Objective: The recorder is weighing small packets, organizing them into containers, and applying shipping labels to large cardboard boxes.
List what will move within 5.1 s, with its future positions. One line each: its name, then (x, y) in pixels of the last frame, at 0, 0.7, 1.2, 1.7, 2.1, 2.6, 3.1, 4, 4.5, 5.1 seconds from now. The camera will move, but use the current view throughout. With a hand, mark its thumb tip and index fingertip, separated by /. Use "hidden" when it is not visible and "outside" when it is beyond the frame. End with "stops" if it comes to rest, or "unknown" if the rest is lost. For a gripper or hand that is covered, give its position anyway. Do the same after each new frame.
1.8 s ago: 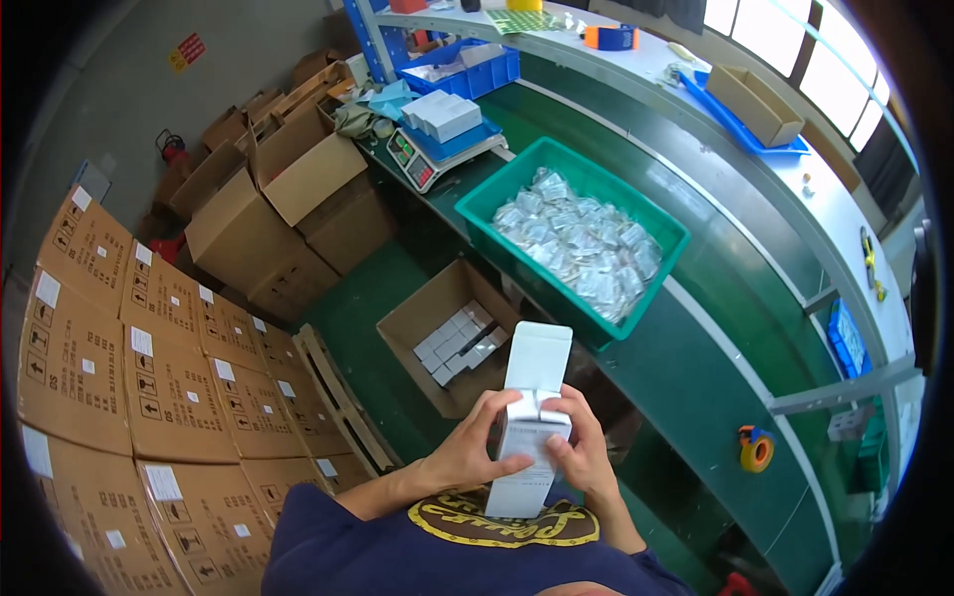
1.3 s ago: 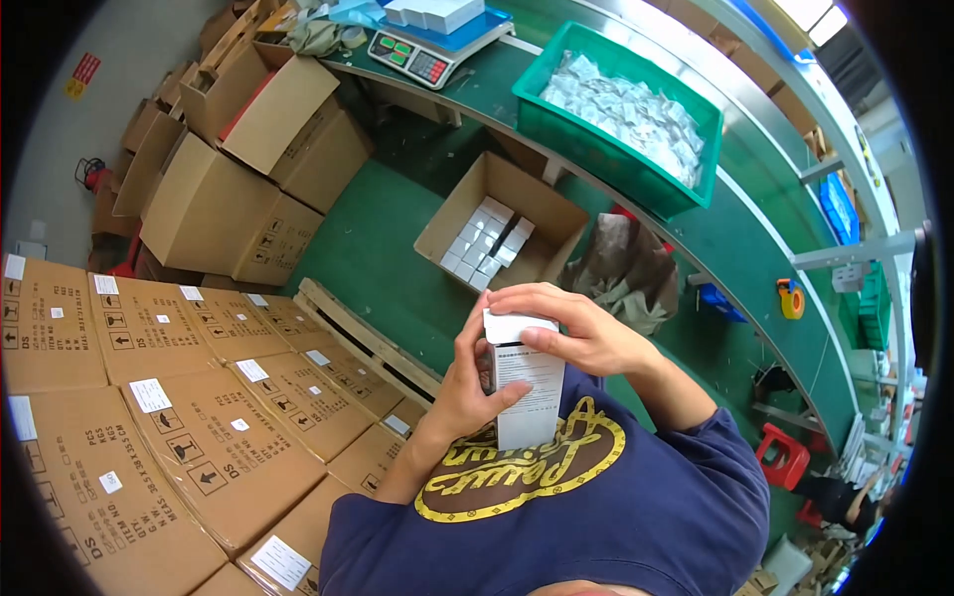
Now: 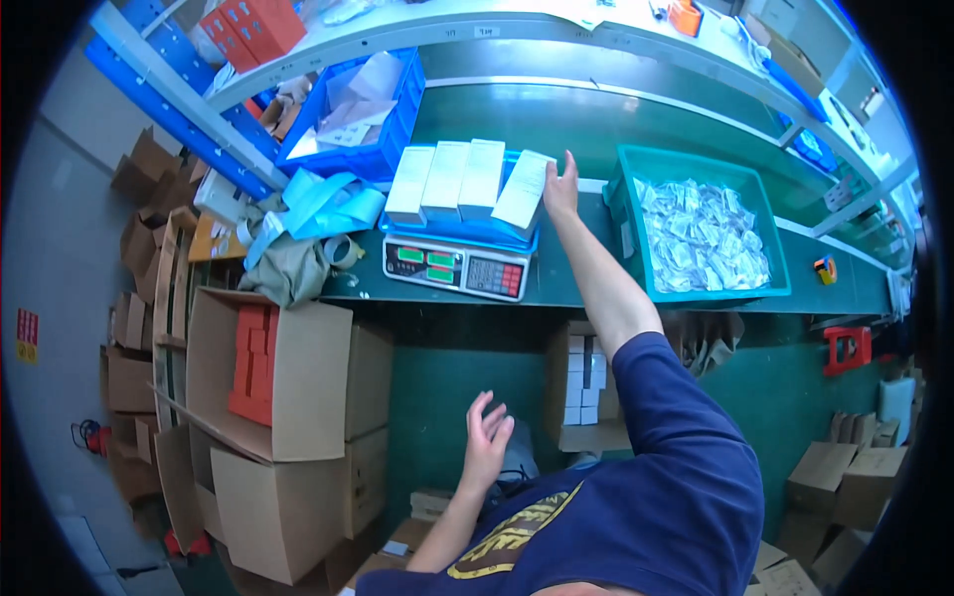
white product box: hidden hidden hidden hidden (836, 191) (836, 191) (836, 191) (820, 182) (868, 268) (817, 442)
small clear plastic packet: hidden hidden hidden hidden (744, 239) (845, 273) hidden hidden hidden (865, 428)
left hand: (507, 422)/(487, 395) (480, 278)/(471, 260) (705, 319)/(701, 311) (673, 227)/(666, 205) (751, 239)/(746, 234) (829, 285)/(824, 270) (802, 297)/(794, 287) (798, 324)/(790, 318) (840, 322)/(836, 308) (820, 446)/(806, 460)
right hand: (548, 162)/(565, 154) (556, 297)/(561, 268) (839, 440)/(838, 436) unknown

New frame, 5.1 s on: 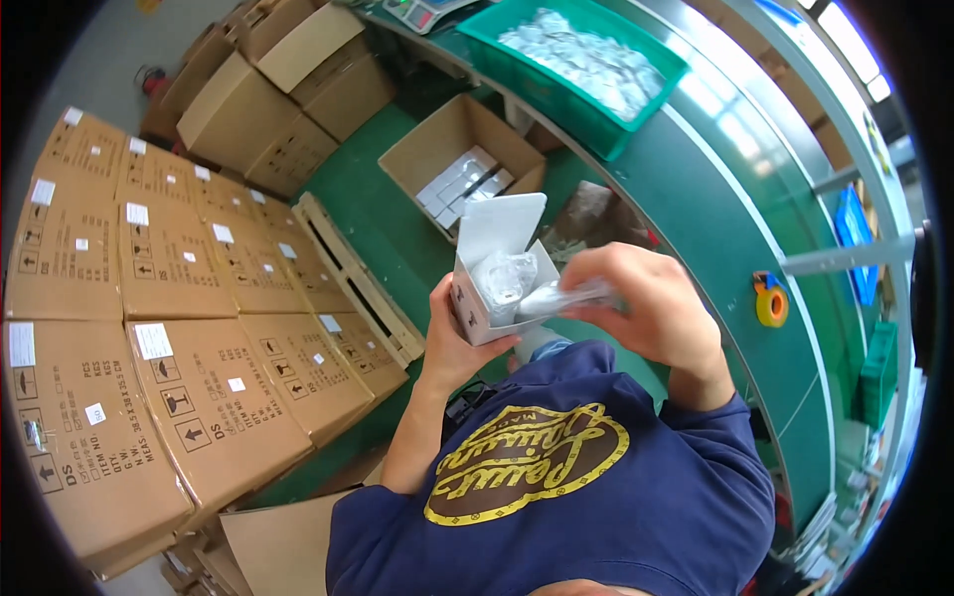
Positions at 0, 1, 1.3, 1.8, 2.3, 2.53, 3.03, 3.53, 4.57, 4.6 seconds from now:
white product box: (499, 283) (297, 127) (265, 113) (273, 60) (302, 6) outside outside outside stops
left hand: (520, 342)/(458, 271) (295, 151)/(287, 129) (262, 121)/(271, 93) (281, 62)/(292, 44) (306, 8)/outside outside outside outside outside outside
right hand: (579, 313)/(574, 284) (289, 131)/(300, 79) (265, 123)/(288, 84) (281, 36)/(292, 33) outside outside outside outside outside outside

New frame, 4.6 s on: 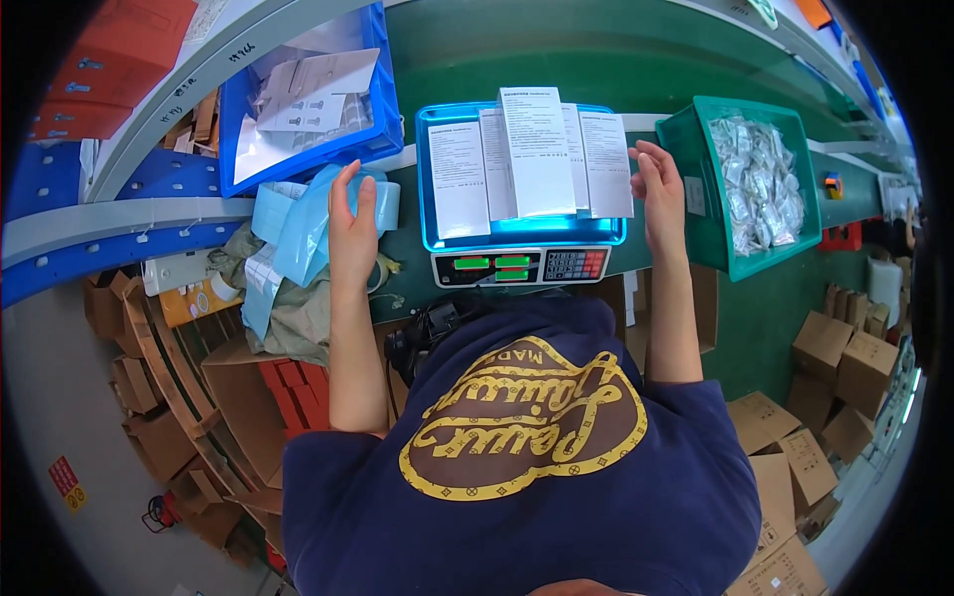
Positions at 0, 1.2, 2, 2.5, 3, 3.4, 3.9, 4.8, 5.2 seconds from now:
white product box: (607, 164) (603, 171) (660, 207) (699, 385) (690, 345) (667, 325) (628, 312) (631, 313) (648, 311)
white product box: (459, 179) (408, 174) (390, 208) (594, 285) (658, 271) (654, 249) (620, 241) (624, 246) (644, 245)
white product box: (496, 167) (461, 176) (457, 192) (630, 312) (669, 291) (659, 266) (624, 259) (624, 262) (644, 261)
white product box: (575, 156) (561, 156) (607, 217) (685, 384) (689, 336) (668, 309) (628, 296) (626, 297) (647, 296)
white product box: (537, 152) (511, 164) (528, 204) (653, 350) (675, 314) (660, 286) (624, 277) (624, 280) (644, 277)
left hand: (367, 180)/(360, 166) (405, 177)/(396, 154) (374, 224)/(374, 192) (569, 304)/(567, 257) (661, 268)/(653, 255) (659, 235)/(644, 230) (629, 247)/(635, 242) (626, 251)/(630, 246) (641, 267)/(644, 257)
right hand: (643, 155)/(638, 143) (604, 158)/(616, 148) (706, 220)/(678, 204) (708, 415)/(710, 394) (703, 357)/(699, 353) (681, 327)/(674, 330) (635, 303)/(634, 306) (639, 285)/(638, 282) (640, 278)/(643, 277)

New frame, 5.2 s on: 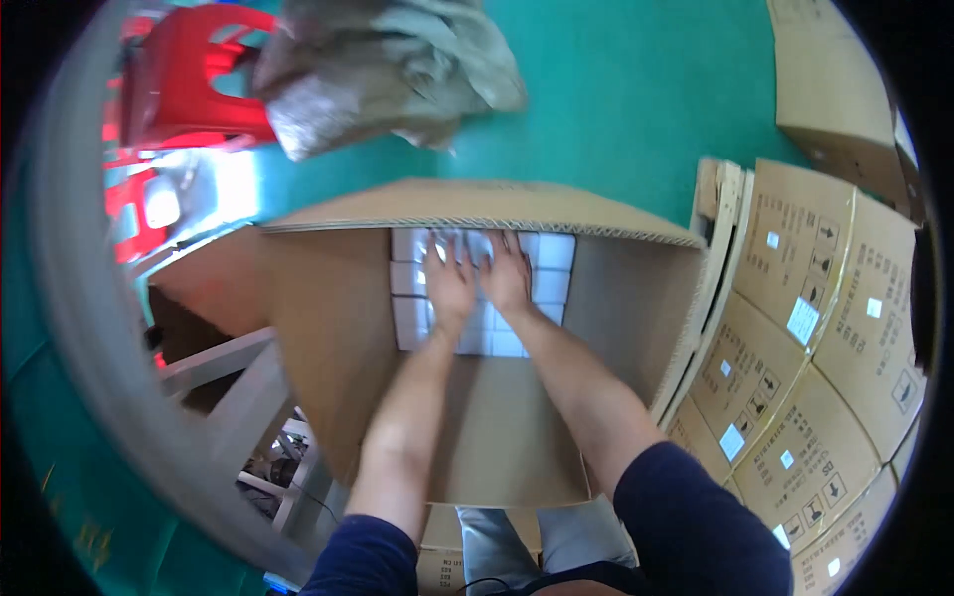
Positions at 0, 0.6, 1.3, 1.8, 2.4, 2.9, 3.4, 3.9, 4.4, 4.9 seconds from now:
left hand: (452, 257)/(436, 240) outside outside outside (330, 594)/(289, 587) outside unknown
right hand: (477, 263)/(479, 246) outside outside outside outside outside unknown

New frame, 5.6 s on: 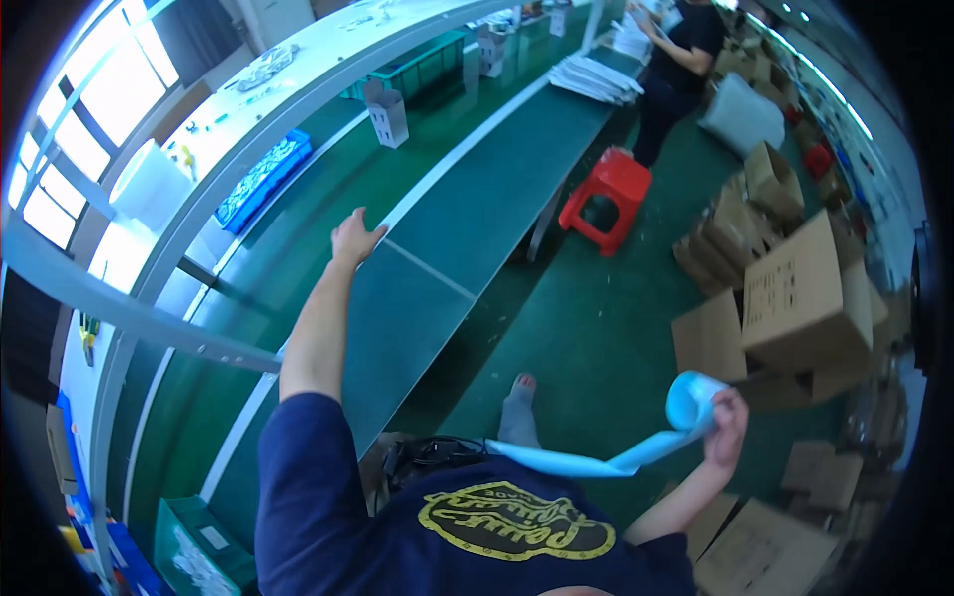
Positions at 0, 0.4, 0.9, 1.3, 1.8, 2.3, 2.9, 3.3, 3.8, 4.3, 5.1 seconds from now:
roll of labels on blue backing: (696, 404) (619, 298) (606, 238) (615, 191) (633, 171) (650, 167) (691, 153) (768, 163) (790, 262) (834, 396) (869, 442)
open white product box: (388, 115) (388, 115) (401, 120) (466, 145) (475, 149) (475, 149) (475, 149) (475, 149) hidden hidden hidden
open white product box: (492, 51) (492, 51) (492, 51) (492, 51) (492, 51) (466, 66) (506, 85) (496, 120) (705, 109) hidden hidden
left hand: (386, 234)/(358, 209) (384, 152)/(341, 151) (401, 134)/(382, 130) (480, 167)/(451, 159) (485, 196)/(465, 193) (440, 68)/(419, 61) (507, 98)/(480, 96) (509, 136)/(478, 133) (759, 240)/(766, 234) (835, 399)/(838, 397) (868, 445)/(871, 444)
right hand: (717, 414)/(711, 405) (631, 284)/(623, 289) (606, 214)/(601, 218) (619, 177)/(615, 183) (640, 161)/(634, 165) (656, 154)/(649, 155) (702, 151)/(700, 145) (779, 177)/(785, 164) (793, 270)/(809, 261) (832, 425)/(845, 418) (875, 448)/(877, 448)

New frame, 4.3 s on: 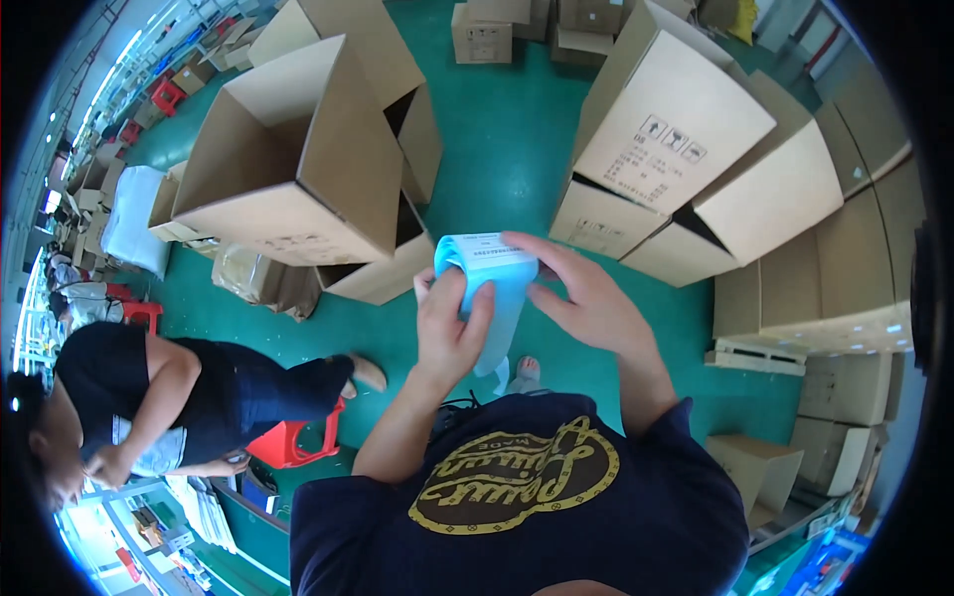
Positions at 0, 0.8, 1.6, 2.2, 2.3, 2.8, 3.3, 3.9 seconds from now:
roll of labels on blue backing: (484, 276) outside outside outside (708, 1) (792, 54) (828, 90) (832, 103)
white printed label: hidden hidden outside outside (735, 2) (805, 61) (836, 92) (834, 80)
left hand: (495, 292)/(490, 279) (508, 12)/(507, 5) outside outside/(705, 6) (720, 7)/(723, 15) (800, 61)/(801, 65) (834, 94)/(834, 98) (835, 105)/(834, 107)
right hand: (548, 288)/(532, 245) outside outside outside (740, 7)/(743, 5) (806, 55)/(815, 63) (837, 89)/(839, 90) (835, 77)/(835, 77)

